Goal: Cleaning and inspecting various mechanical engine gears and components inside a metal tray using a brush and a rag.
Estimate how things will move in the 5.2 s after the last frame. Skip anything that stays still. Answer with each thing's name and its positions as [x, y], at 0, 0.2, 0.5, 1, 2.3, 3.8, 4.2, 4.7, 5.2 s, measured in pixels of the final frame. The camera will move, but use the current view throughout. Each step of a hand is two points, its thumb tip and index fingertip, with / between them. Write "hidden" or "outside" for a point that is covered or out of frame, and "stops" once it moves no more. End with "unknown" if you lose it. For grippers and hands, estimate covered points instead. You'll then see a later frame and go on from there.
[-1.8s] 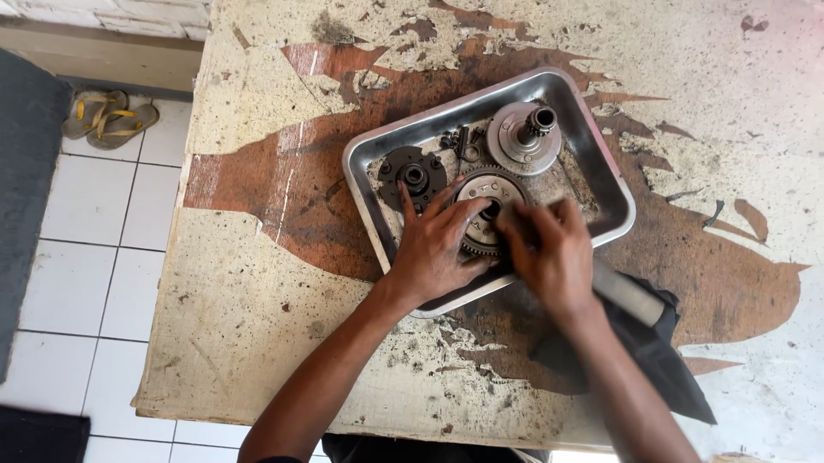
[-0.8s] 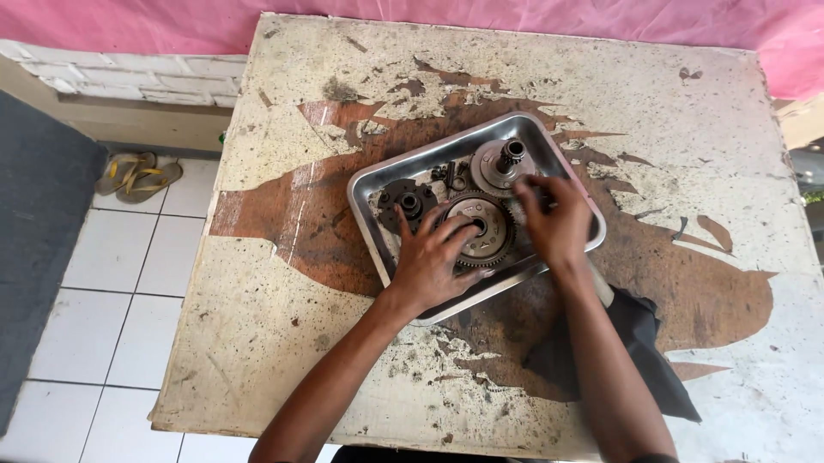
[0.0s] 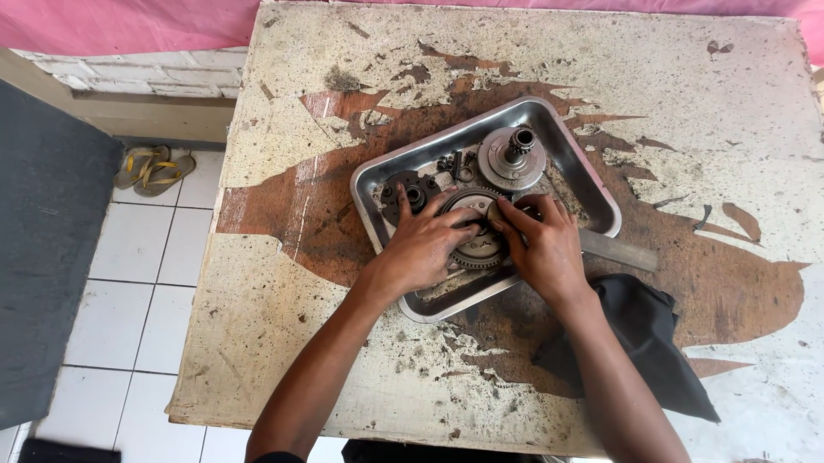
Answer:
long grey abrasive strip: [595, 244] [593, 234] [593, 256] [583, 271] [575, 286] [583, 268] [575, 289] [583, 272] [585, 262]
left hand: [445, 263]/[472, 232] [451, 268]/[474, 234] [474, 270]/[472, 227] [471, 266]/[474, 227] [466, 265]/[470, 215] [477, 267]/[469, 216] stops
right hand: [496, 225]/[499, 201] [497, 209]/[501, 189] [488, 246]/[491, 218] [485, 245]/[486, 222] [477, 253]/[477, 232] [490, 217]/[497, 197] [480, 243]/[487, 223] [490, 222]/[498, 203] [490, 205]/[501, 186]

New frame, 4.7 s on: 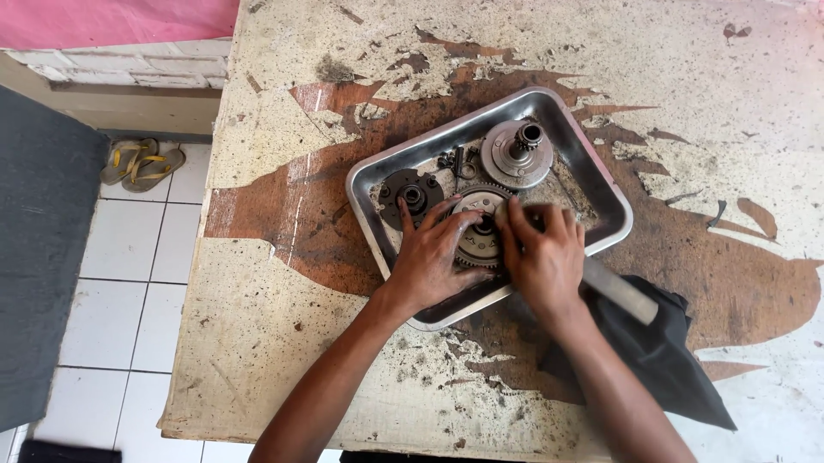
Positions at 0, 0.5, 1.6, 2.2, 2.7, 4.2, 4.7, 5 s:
long grey abrasive strip: [597, 277] [600, 266] [600, 268] [593, 292] [582, 299] [585, 283] [591, 263] [578, 294]
right hand: [499, 222]/[508, 202] [499, 205]/[512, 185] [500, 219]/[505, 197] [492, 245]/[499, 222] [483, 256]/[488, 231] [486, 242]/[497, 217] [497, 222]/[507, 195] [479, 258]/[489, 230]

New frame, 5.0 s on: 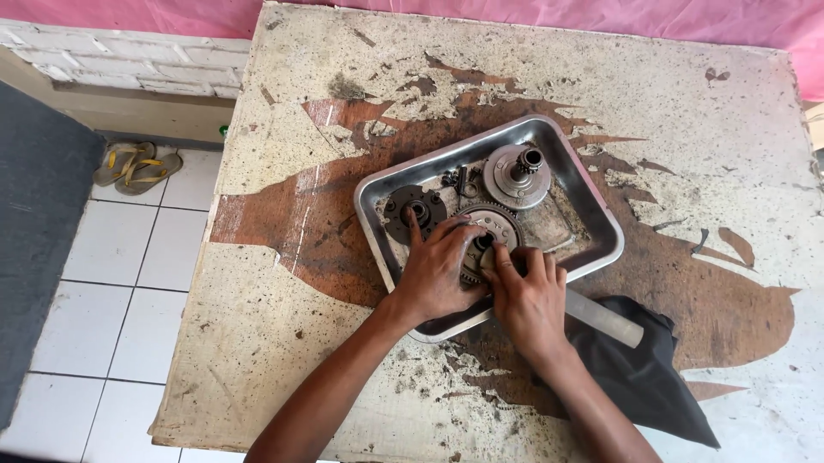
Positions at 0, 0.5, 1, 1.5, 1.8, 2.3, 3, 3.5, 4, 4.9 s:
long grey abrasive strip: [581, 307] [585, 314] [631, 305] [612, 271] [602, 264] [594, 272] [596, 274] [593, 267] [592, 267] [597, 283]
left hand: [483, 284]/[482, 231] [482, 285]/[485, 233] [497, 283]/[487, 242] [474, 290]/[487, 251] [466, 292]/[488, 253] [479, 291]/[483, 252] [482, 289]/[483, 252] stops
right hand: [485, 272]/[494, 245] [488, 276]/[499, 249] [549, 226]/[557, 204] [514, 243]/[521, 217] [504, 242]/[510, 217] [495, 245]/[501, 219] [506, 239]/[507, 218] [498, 231]/[503, 208] [502, 223]/[508, 202] [502, 231]/[509, 211]

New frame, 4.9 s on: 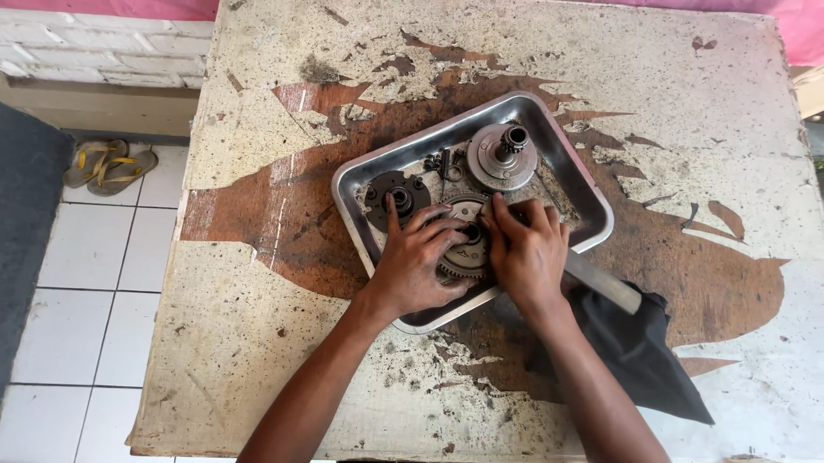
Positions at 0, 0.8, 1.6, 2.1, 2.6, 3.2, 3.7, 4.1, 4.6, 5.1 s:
long grey abrasive strip: [581, 269] [576, 254] [589, 245] [585, 247] [576, 261] [572, 315] [575, 304] [572, 312] [566, 315] [579, 306]
right hand: [483, 219]/[490, 198] [481, 213]/[483, 191] [486, 217]/[491, 194] [486, 220]/[486, 197] [473, 227]/[476, 205] [475, 269]/[478, 246] [478, 249]/[483, 231] [472, 258]/[476, 239] [467, 269]/[472, 247] [476, 261]/[487, 233]

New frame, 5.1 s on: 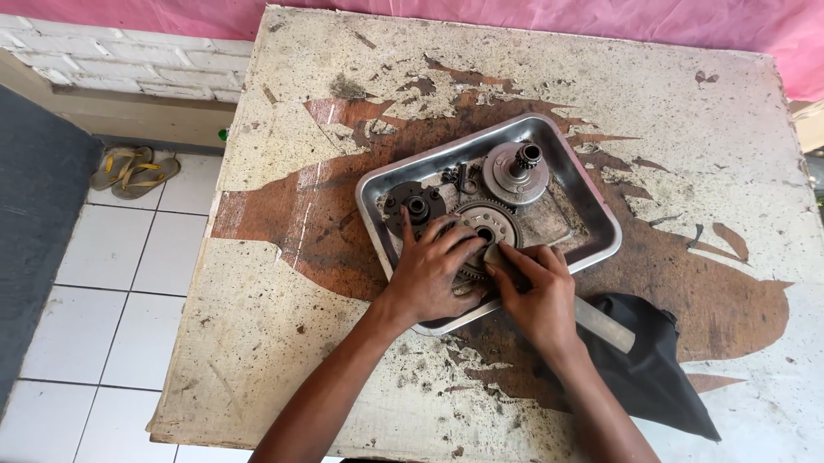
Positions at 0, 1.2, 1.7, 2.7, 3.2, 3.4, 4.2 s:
long grey abrasive strip: [587, 315] [588, 305] [583, 315] [622, 304] [591, 270] [590, 314] [586, 283]
left hand: [476, 290]/[481, 244] [476, 283]/[480, 245] [474, 282]/[480, 246] [453, 289]/[485, 252] [483, 293]/[479, 251] stops
right hand: [488, 269]/[499, 243] [494, 260]/[503, 234] [493, 261]/[502, 239] [519, 261]/[528, 234] [494, 236]/[501, 214] [494, 272]/[499, 245] [490, 237]/[497, 217]

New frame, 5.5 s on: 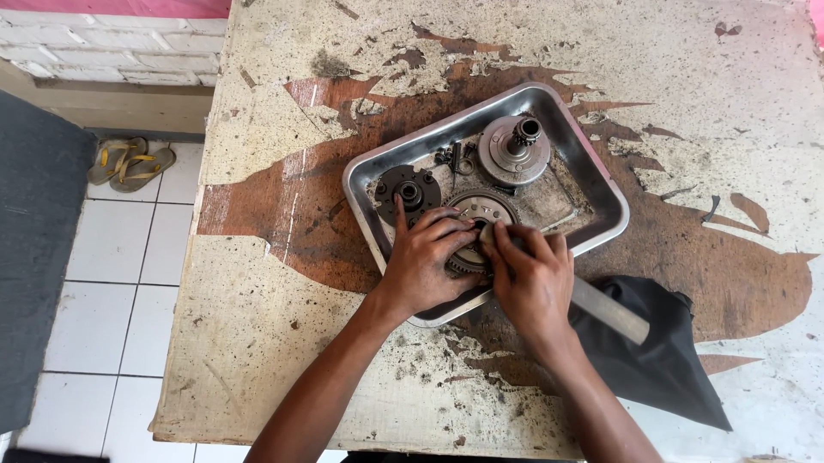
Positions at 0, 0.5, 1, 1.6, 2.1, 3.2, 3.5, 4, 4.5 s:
long grey abrasive strip: [586, 296] [586, 293] [586, 286] [586, 268] [588, 280] [608, 279] [631, 301] [592, 266] [596, 282]
left hand: [479, 271]/[476, 239] [478, 270]/[474, 242] [475, 271]/[473, 244] [476, 272]/[472, 244] [475, 274]/[475, 240] [482, 271]/[475, 236] [473, 276]/[477, 238] [462, 284]/[473, 235] [461, 280]/[477, 240]
right hand: [485, 246]/[491, 225] [485, 243]/[489, 221] [485, 237]/[491, 216] [488, 216]/[493, 196] [491, 225]/[499, 203] [509, 212]/[512, 191] [529, 240]/[534, 215] [487, 255]/[482, 230] [494, 256]/[494, 233]

